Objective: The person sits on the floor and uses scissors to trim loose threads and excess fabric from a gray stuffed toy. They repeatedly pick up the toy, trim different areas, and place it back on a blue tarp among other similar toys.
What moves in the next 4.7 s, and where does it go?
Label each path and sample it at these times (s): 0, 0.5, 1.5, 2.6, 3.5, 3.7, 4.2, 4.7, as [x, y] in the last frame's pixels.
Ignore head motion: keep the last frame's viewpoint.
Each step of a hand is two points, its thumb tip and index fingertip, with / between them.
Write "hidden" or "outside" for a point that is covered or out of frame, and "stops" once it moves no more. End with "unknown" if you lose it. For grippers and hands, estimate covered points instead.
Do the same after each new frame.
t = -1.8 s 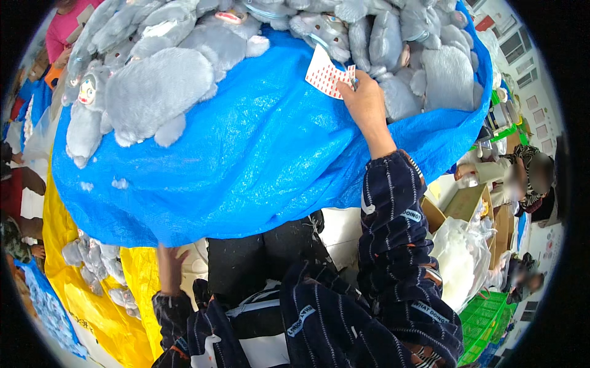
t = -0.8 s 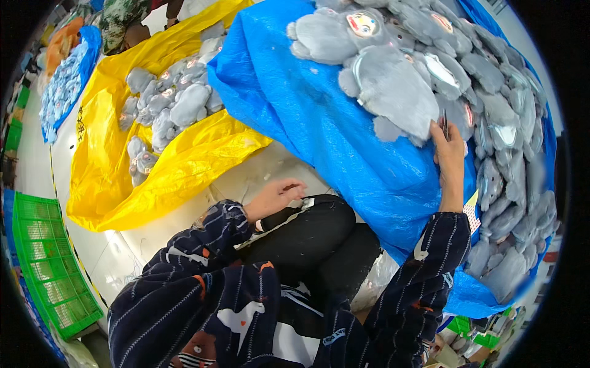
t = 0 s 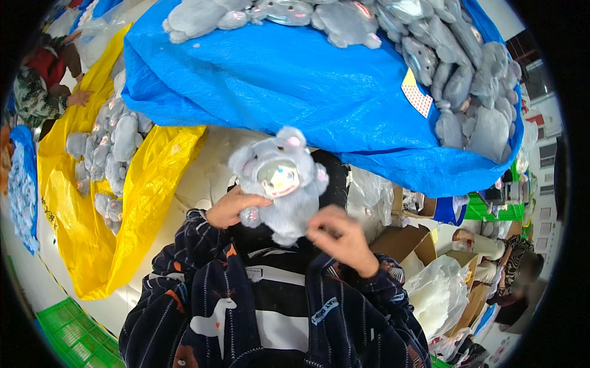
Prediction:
gray plush bear toy with doll face: [280, 187] [303, 206] [311, 203] [307, 207] [328, 232] [318, 234] [309, 203] [309, 200]
small thread snip scissors: [354, 125] [357, 192] [355, 187] [312, 199] [356, 215] [348, 212] [370, 173] [355, 180]
left hand: [267, 207]/[275, 185] [290, 198]/[293, 179] [306, 190]/[311, 185] [312, 211]/[304, 191] [309, 236]/[314, 221] [301, 237]/[305, 221] [303, 191]/[305, 180] [304, 161]/[311, 164]
right hand: [312, 234]/[312, 220] [336, 193]/[334, 190] [342, 194]/[345, 177] [321, 205]/[318, 191] [345, 217]/[344, 219] [339, 216]/[336, 220] [347, 171]/[350, 167] [343, 176]/[337, 182]

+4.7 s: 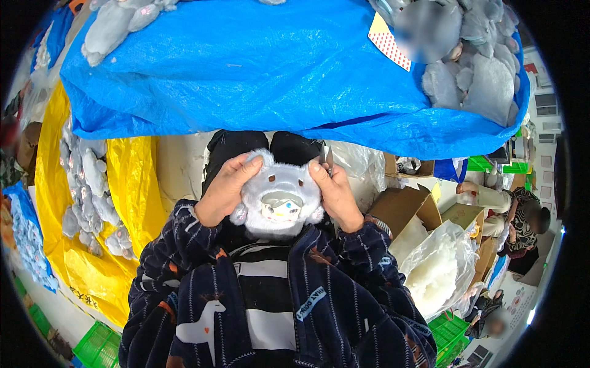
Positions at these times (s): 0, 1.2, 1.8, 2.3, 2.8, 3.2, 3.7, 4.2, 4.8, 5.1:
gray plush bear toy with doll face: [279, 196] [264, 183] [254, 187] stops
small thread snip scissors: [326, 164] [277, 192] [249, 193] [246, 193] [243, 194] [238, 196] [237, 203] [288, 174] [254, 235] [242, 205]
left hand: [259, 160]/[270, 159] [236, 207]/[239, 191] [235, 202]/[245, 194] [239, 204]/[242, 201] [239, 205]/[242, 201] [239, 204]/[245, 201] [237, 201]/[243, 198] [231, 201]/[238, 193] [224, 203]/[229, 201] [223, 206]/[229, 200]
right hand: [310, 163]/[306, 170] [263, 203]/[265, 179] [251, 200]/[246, 179] [259, 199]/[244, 179] [257, 200]/[241, 179] [251, 200]/[238, 180] [244, 202]/[233, 185] [270, 168]/[274, 164] [243, 239]/[249, 229] [240, 213]/[239, 191]

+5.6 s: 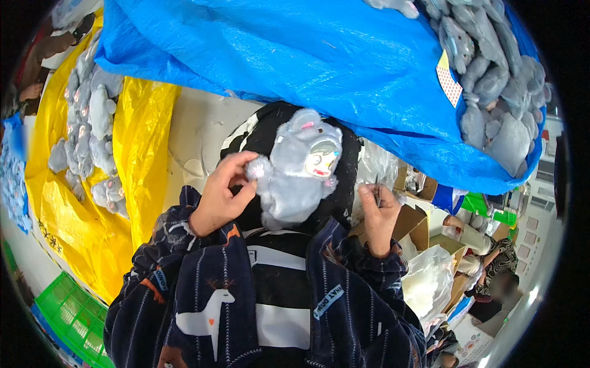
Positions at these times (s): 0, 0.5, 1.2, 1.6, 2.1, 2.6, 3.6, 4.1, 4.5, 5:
gray plush bear toy with doll face: [297, 170] [286, 164] [308, 163] [308, 162] [306, 162] [307, 163] [306, 163] [312, 164] [318, 162] [318, 158]
small thread snip scissors: [376, 195] [336, 180] [357, 193] [357, 182] [355, 177] [355, 174] [351, 180] [372, 194] [371, 179] [323, 190]
left hand: [257, 185]/[258, 161] [250, 177]/[248, 169] [333, 191]/[337, 179] [329, 193]/[346, 179] [324, 193]/[342, 181] [325, 193]/[341, 182] [327, 192]/[343, 180] [326, 197]/[344, 188] [309, 196]/[308, 194] [297, 206]/[299, 186]
right hand: [359, 188]/[360, 187] [324, 184]/[324, 181] [348, 192]/[351, 184] [356, 189]/[361, 179] [352, 184]/[360, 170] [358, 181]/[364, 166] [345, 177]/[350, 174] [362, 188]/[364, 190] [362, 175]/[366, 169] [311, 196]/[319, 181]

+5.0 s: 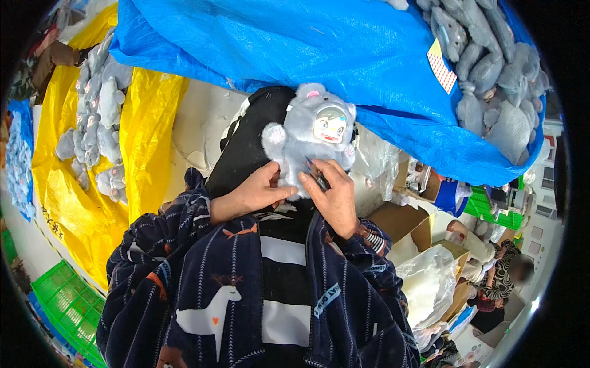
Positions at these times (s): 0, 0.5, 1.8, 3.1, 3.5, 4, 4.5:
gray plush bear toy with doll face: [312, 143] [303, 147] [290, 142] [257, 129] stops
small thread snip scissors: [316, 174] [306, 172] [300, 159] [294, 168] [301, 184] [307, 157] [303, 163]
left hand: [291, 191]/[294, 173] [277, 177]/[280, 169] [265, 183]/[261, 179] [249, 157]/[238, 160] [263, 146]/[259, 144] [270, 150]/[258, 144] [260, 181]/[265, 155]
right hand: [303, 179]/[312, 165] [295, 178]/[299, 178] [285, 162]/[287, 161] [280, 176]/[289, 174] [289, 190]/[291, 186] [296, 166]/[289, 164] [287, 174]/[284, 170]

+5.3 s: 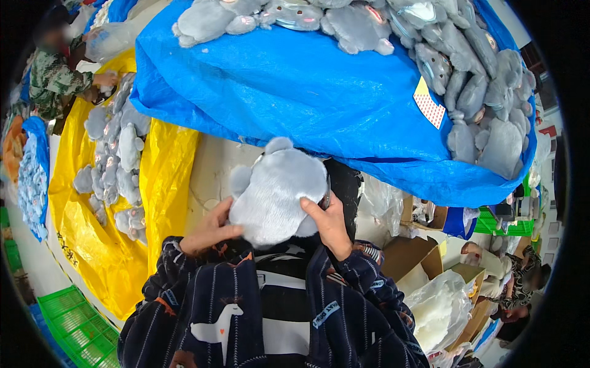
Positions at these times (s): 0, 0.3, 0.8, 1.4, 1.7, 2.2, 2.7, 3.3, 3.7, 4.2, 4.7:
gray plush bear toy with doll face: [278, 193] [265, 204] [104, 211] stops
gray plush bear toy with doll face: [358, 28] [358, 28] [355, 27] [311, 140] [312, 196] [311, 214] [318, 208] [304, 204] stops
small thread snip scissors: [326, 195] [346, 197] [372, 54] [328, 221] [380, 204] [359, 201] [364, 209] [303, 214] [297, 211] [292, 210] [283, 211]
left hand: [245, 231]/[250, 203] [246, 209]/[248, 192] [160, 180]/[161, 163] [288, 157]/[302, 145] [296, 214]/[303, 194] [298, 206]/[301, 184] [292, 206]/[293, 191] [284, 216]/[290, 209] [288, 217]/[294, 213] [288, 215]/[292, 216] [286, 215]/[291, 211]
right hand: [303, 200]/[304, 185] [321, 202]/[318, 196] [362, 62]/[374, 58] [337, 216]/[339, 195] [356, 211]/[359, 200] [345, 203]/[345, 200] [351, 207]/[355, 199] [303, 222]/[309, 201] [299, 219]/[304, 198] [298, 218]/[296, 196] [290, 212]/[289, 194]

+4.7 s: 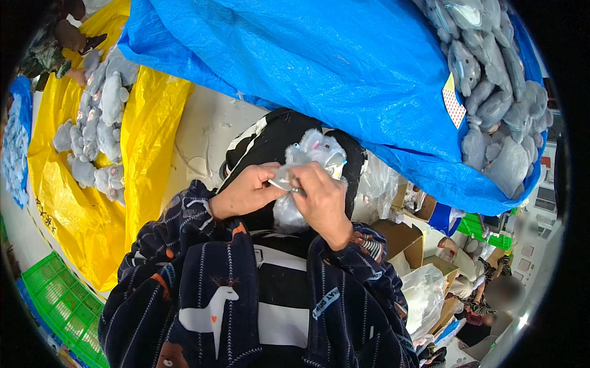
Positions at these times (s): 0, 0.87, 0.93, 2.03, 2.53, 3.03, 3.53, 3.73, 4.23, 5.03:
gray plush bear toy with doll face: [306, 178] [311, 170] [316, 171] [314, 168] [313, 167] [313, 168] [314, 167] [318, 167] [318, 173] [330, 171]
small thread snip scissors: [287, 185] [353, 192] [357, 197] [356, 193] [358, 188] [356, 185] [393, 192] [356, 185] [357, 206] [354, 211]
left hand: [289, 190]/[293, 185] [325, 208]/[334, 197] [332, 208]/[342, 195] [323, 207]/[343, 195] [323, 207]/[342, 196] [322, 207]/[341, 197] [323, 207]/[342, 197] [325, 208]/[344, 197] [293, 215]/[294, 210] [305, 211]/[290, 226]
right hand: [294, 187]/[296, 167] [340, 192]/[339, 190] [346, 195]/[345, 192] [354, 200]/[362, 189] [357, 196]/[364, 184] [357, 193]/[361, 179] [383, 188]/[380, 176] [353, 180]/[358, 177] [348, 201]/[353, 192] [337, 214]/[332, 219]

